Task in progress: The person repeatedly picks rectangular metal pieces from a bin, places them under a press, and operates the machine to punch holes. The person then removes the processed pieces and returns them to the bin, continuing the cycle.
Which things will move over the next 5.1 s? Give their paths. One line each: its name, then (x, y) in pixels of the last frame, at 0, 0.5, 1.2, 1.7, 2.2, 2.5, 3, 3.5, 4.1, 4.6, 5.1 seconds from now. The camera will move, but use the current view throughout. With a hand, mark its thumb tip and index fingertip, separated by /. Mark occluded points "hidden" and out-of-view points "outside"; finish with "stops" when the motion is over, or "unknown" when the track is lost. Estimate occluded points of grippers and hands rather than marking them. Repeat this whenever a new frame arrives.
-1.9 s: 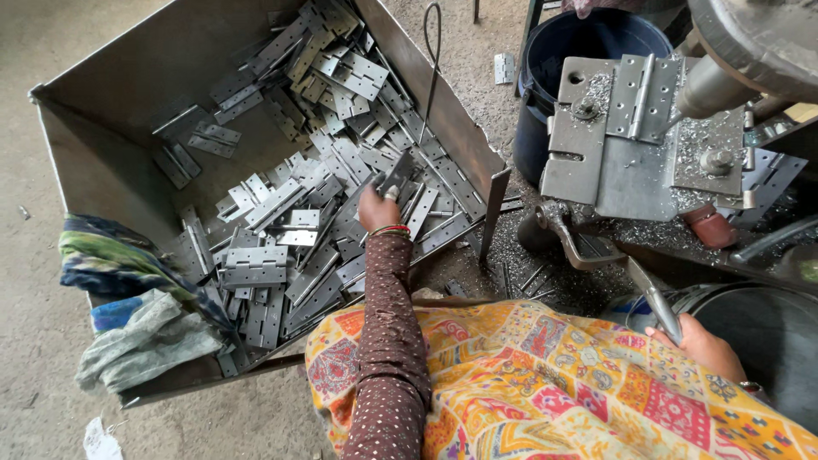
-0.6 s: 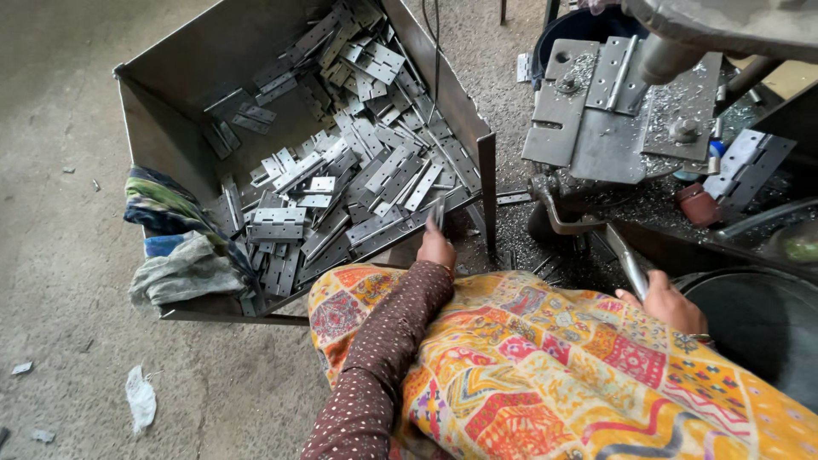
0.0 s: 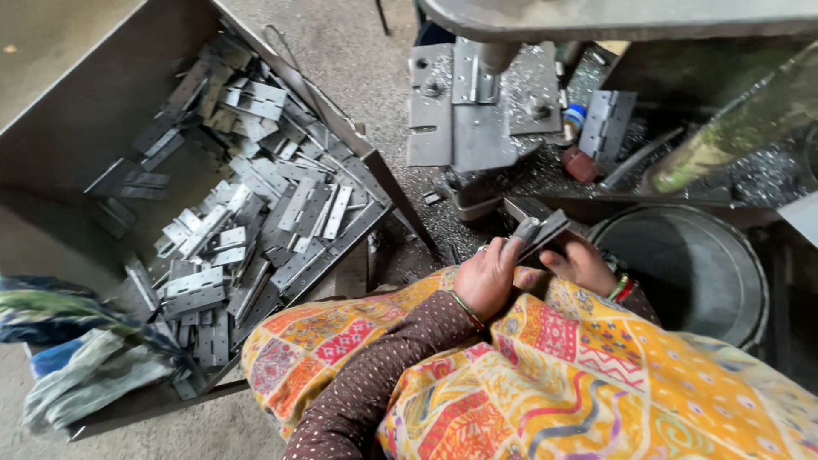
metal press lever handle: (524, 215) (526, 218) (517, 211) (542, 234) (537, 231) (531, 228) (535, 235) (541, 230) (541, 242) stops
steel hinge with holes: (542, 236) (545, 241) (535, 255) (514, 219) (488, 159) (487, 153) (489, 131) (491, 128) (489, 121) (486, 86) (486, 80)
left hand: (515, 265)/(520, 235) (508, 274)/(503, 238) (501, 266)/(501, 242) (476, 230)/(479, 209) (473, 225)/(465, 209) (498, 201)/(479, 167) (503, 167)/(483, 143) (487, 170)/(484, 156) (489, 159)/(483, 145) (482, 143)/(482, 140) (478, 117)/(478, 110)
right hand: (541, 256)/(536, 241) (545, 247)/(537, 237) (564, 266)/(551, 261) (555, 261)/(539, 241) (532, 267)/(546, 222) (539, 269)/(560, 246) (541, 266)/(563, 255) (549, 263)/(573, 249) (546, 274)/(567, 265) (542, 281)/(562, 271) (540, 280)/(561, 273)

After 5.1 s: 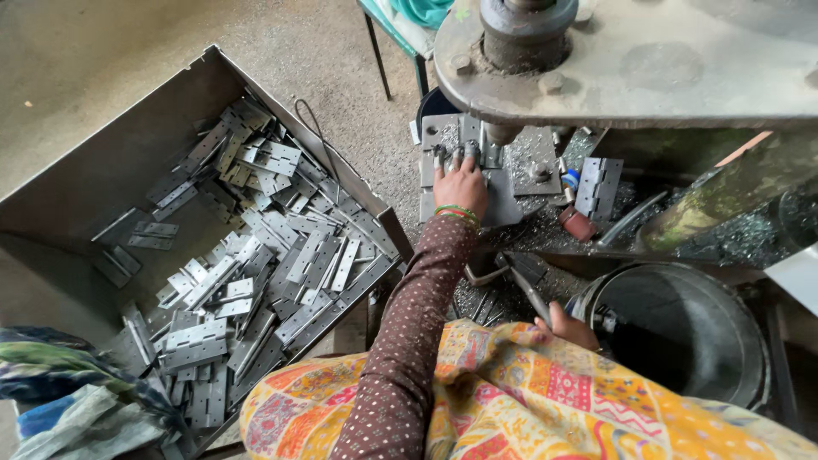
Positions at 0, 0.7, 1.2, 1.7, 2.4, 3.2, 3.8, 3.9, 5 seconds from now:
metal press lever handle: (529, 289) (530, 271) (529, 279) (531, 275) (531, 281) (532, 287) (530, 286) (531, 283) (521, 286)
steel hinge with holes: (482, 141) (496, 205) (449, 201) (454, 183) (481, 193) (483, 183) (480, 171) (482, 172) (471, 137)
left hand: (475, 174)/(475, 167) (495, 242)/(491, 233) (435, 190)/(417, 189) (458, 204)/(437, 180) (503, 219)/(477, 199) (488, 216)/(476, 202) (482, 212)/(474, 201) (486, 212)/(476, 203) (472, 201)/(469, 198)
right hand: (534, 326)/(554, 319) (533, 307)/(556, 295) (533, 308)/(554, 296) (533, 309)/(555, 295) (535, 312)/(558, 301) (536, 317)/(556, 308) (534, 320)/(552, 313) (539, 316)/(559, 306) (539, 327)/(558, 324)

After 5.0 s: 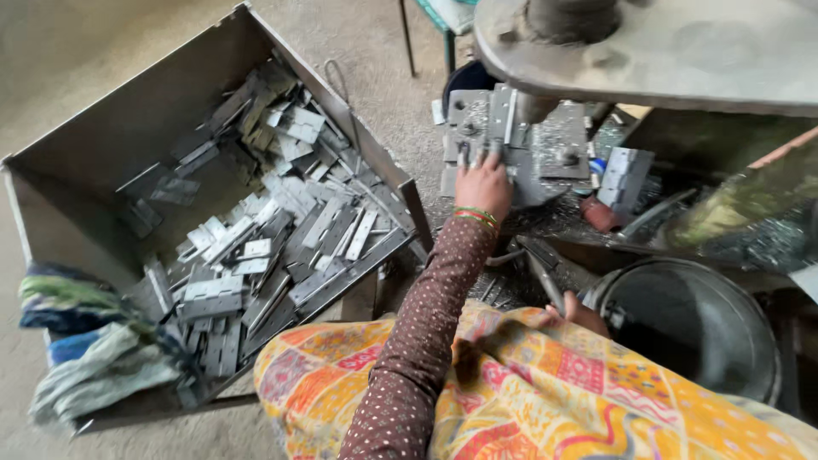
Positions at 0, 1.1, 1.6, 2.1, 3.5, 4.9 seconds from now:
metal press lever handle: (544, 279) (573, 285) (560, 282) (552, 274) (552, 263) (550, 271)
steel hinge with holes: (510, 116) (510, 116) (510, 116) (510, 116) (523, 106) hidden
steel hinge with holes: hidden (330, 216) (315, 194) (495, 180) (516, 164) (521, 121)
left hand: (510, 185)/(506, 181) (342, 234)/(334, 219) (327, 215)/(329, 204) (512, 205)/(502, 204) (515, 193)/(506, 182) (506, 164)/(505, 164)
right hand: (557, 323)/(576, 322) (568, 312)/(585, 316) (557, 311)/(578, 312) (552, 305)/(571, 306) (556, 295)/(580, 289) (552, 303)/(577, 299)

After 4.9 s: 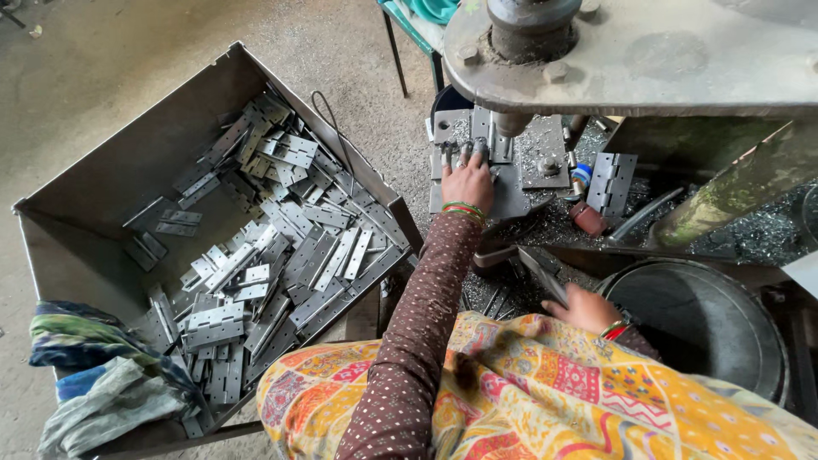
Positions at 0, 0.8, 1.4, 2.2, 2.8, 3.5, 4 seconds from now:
steel hinge with holes: (492, 137) (506, 208) (469, 182) (495, 178) (495, 173) (498, 168) (491, 153)
left hand: (483, 178)/(483, 178) (501, 236)/(500, 220) (489, 198)/(482, 169) (506, 208)/(489, 185) (498, 209)/(490, 202) (497, 206)/(491, 204) (493, 195)/(490, 189)

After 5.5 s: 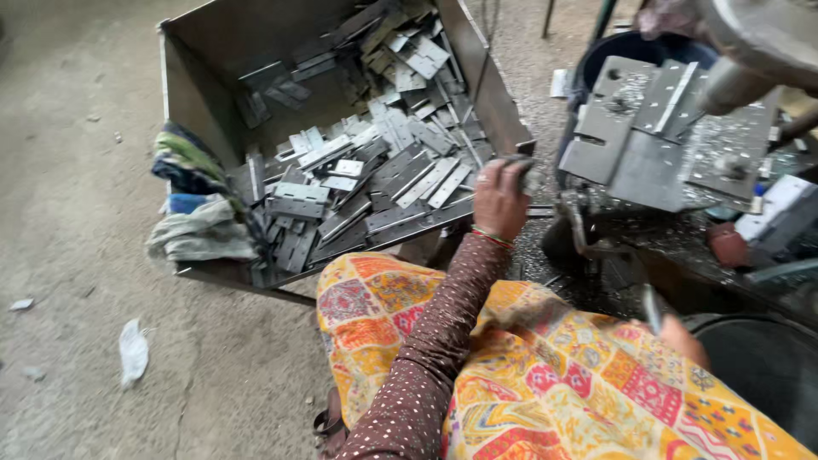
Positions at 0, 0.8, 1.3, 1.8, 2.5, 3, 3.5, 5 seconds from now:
metal press lever handle: (651, 307) (656, 297) (651, 299) (657, 298) (638, 291) (631, 286) (632, 282) (640, 276)
steel hinge with holes: hidden (415, 190) (427, 183) (425, 189) (423, 166) (611, 163) (646, 182) (639, 158)
left hand: (528, 187)/(526, 163) (421, 208)/(421, 193) (412, 193)/(401, 194) (422, 200)/(401, 205) (408, 177)/(405, 163) (617, 183)/(624, 170) (621, 229)/(631, 187) (623, 194)/(615, 182)
right hand: (629, 320)/(652, 327) (643, 327)/(665, 346) (637, 326)/(661, 341) (641, 326)/(661, 338) (630, 322)/(657, 336) (623, 320)/(646, 329) (620, 319)/(649, 327) (635, 310)/(665, 312)

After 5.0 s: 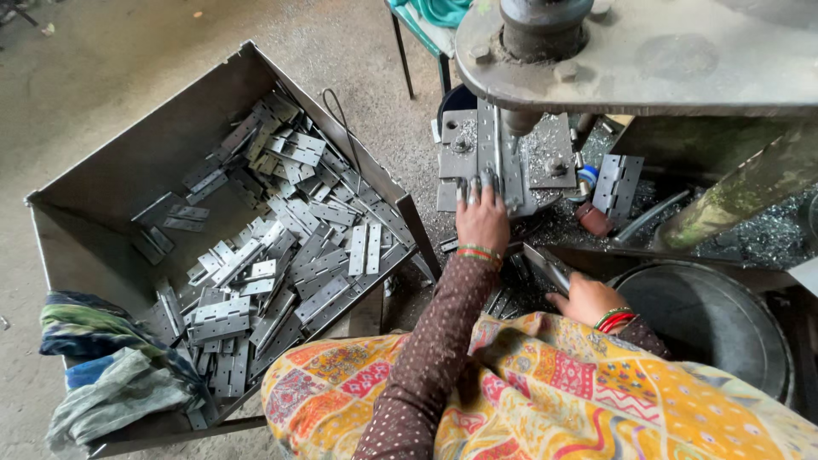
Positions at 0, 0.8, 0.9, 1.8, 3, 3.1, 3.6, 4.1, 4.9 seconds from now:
steel hinge with holes: (500, 176) (500, 144) (497, 145) (497, 132) (475, 179) (476, 181) (500, 175) (497, 180) (497, 162)
left hand: (498, 209)/(491, 200) (495, 187)/(494, 186) (493, 184)/(492, 181) (484, 165)/(486, 166) (490, 211)/(466, 186) (496, 217)/(468, 193) (510, 207)/(493, 191) (501, 208)/(492, 194) (498, 193)/(493, 183)
right hand: (553, 299)/(577, 292) (549, 303)/(572, 300) (545, 308)/(565, 305) (545, 309)/(563, 295) (551, 297)/(569, 285) (548, 301)/(571, 291) (546, 304)/(566, 305) (548, 296)/(569, 293) (551, 305)/(569, 308)

